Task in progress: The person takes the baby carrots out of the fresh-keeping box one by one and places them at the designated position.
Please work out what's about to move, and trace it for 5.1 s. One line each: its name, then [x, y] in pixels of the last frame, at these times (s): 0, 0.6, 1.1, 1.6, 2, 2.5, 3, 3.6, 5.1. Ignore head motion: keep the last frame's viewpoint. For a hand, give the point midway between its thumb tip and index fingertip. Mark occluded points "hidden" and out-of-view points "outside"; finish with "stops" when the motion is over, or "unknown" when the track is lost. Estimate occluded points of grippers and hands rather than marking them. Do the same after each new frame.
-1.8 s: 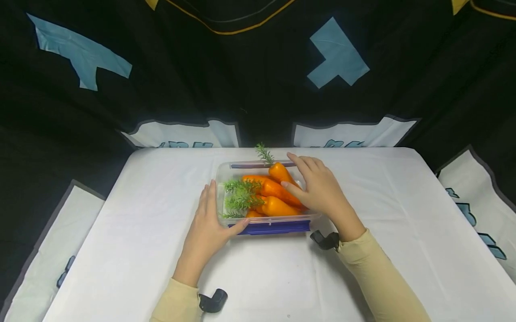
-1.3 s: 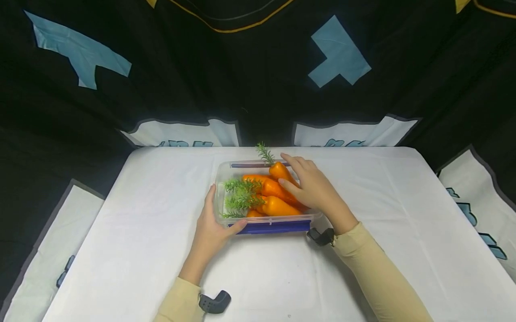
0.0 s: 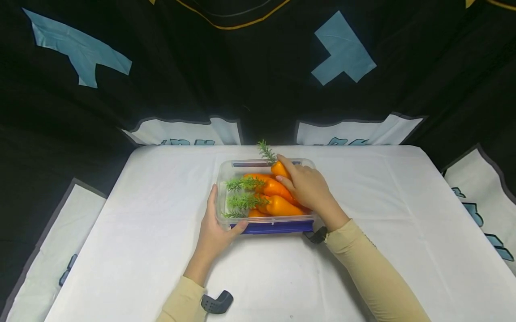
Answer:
orange toy carrot with green top: [281, 172] [287, 169] [297, 167] [329, 159] [344, 161] [344, 165] [341, 168] [336, 167] [335, 177]
right hand: [270, 167] [272, 161] [281, 158] [315, 149] [334, 151] [336, 156] [333, 158] [328, 159] [327, 152]

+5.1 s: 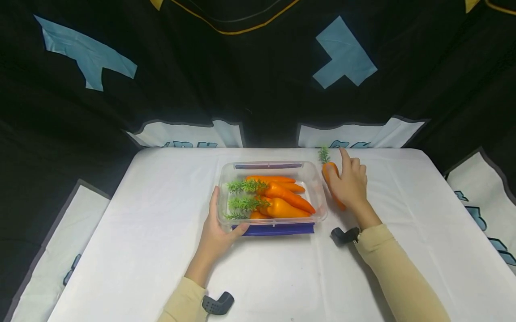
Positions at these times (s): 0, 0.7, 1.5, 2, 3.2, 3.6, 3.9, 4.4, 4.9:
reddish-orange toy carrot with green top: [288, 196] [288, 196] [288, 196] [276, 189] [279, 187] [287, 176] [306, 164] [349, 159] [362, 165]
right hand: [328, 155] [279, 170] [268, 183] [266, 184] [264, 182] [269, 170] [290, 160] [338, 153] [353, 157]

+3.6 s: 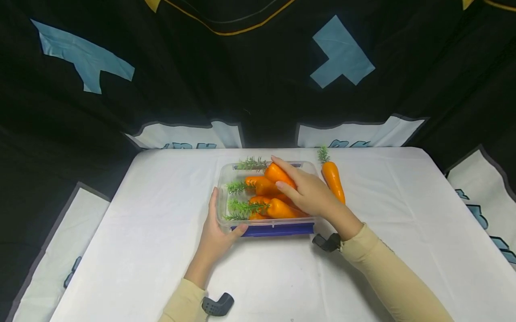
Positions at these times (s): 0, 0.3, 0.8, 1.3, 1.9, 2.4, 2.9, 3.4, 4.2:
reddish-orange toy carrot with green top: [281, 177] [299, 166] [345, 159] [359, 165] [359, 167] [355, 168] [352, 168] stops
right hand: [267, 170] [288, 161] [337, 153] [352, 157] [353, 159] [350, 160] [346, 160] stops

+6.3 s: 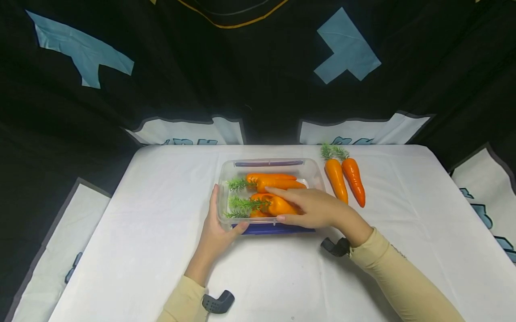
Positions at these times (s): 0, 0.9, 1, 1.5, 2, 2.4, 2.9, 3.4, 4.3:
orange toy carrot with green top: [282, 207] [277, 207] [275, 204] [283, 188] [324, 175] [369, 167] [381, 170] [380, 171] [376, 171]
right hand: [266, 204] [259, 204] [257, 202] [266, 184] [311, 167] [359, 156] [372, 159] stops

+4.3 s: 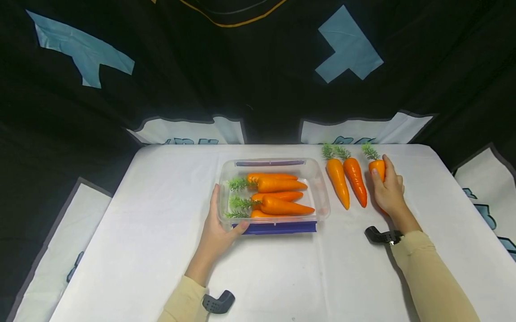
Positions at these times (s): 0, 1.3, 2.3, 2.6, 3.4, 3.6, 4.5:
orange toy carrot with green top: [378, 171] [370, 171] [373, 182] stops
right hand: [372, 161] [364, 163] [360, 152] [330, 154] [267, 186] [264, 193] [265, 204]

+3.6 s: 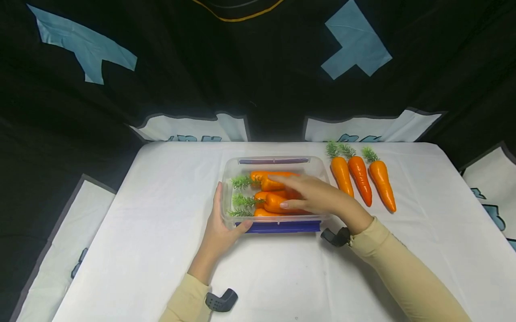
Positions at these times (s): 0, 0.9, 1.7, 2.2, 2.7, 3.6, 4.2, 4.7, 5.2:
deep orange toy carrot with green top: [280, 205] [281, 204] [283, 195] [294, 185] [341, 173] [409, 177] [411, 181] [405, 179] [402, 178]
right hand: [267, 192] [268, 203] [267, 194] [276, 181] [329, 164] [400, 165] [403, 169] [397, 169] [395, 169]

